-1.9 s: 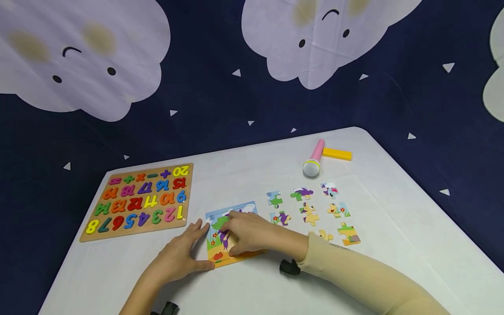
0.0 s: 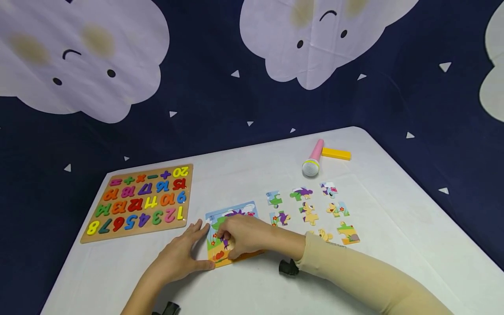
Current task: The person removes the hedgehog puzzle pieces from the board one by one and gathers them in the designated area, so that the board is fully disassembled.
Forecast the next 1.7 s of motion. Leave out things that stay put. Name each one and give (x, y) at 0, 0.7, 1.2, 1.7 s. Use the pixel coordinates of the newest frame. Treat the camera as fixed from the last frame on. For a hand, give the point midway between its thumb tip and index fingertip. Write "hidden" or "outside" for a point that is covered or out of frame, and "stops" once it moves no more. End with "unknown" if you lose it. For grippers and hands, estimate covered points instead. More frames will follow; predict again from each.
orange corner puzzle piece with a red patch: (220, 253) (252, 240) (275, 237) hidden
right hand: (225, 250) (253, 236) (280, 234) unknown

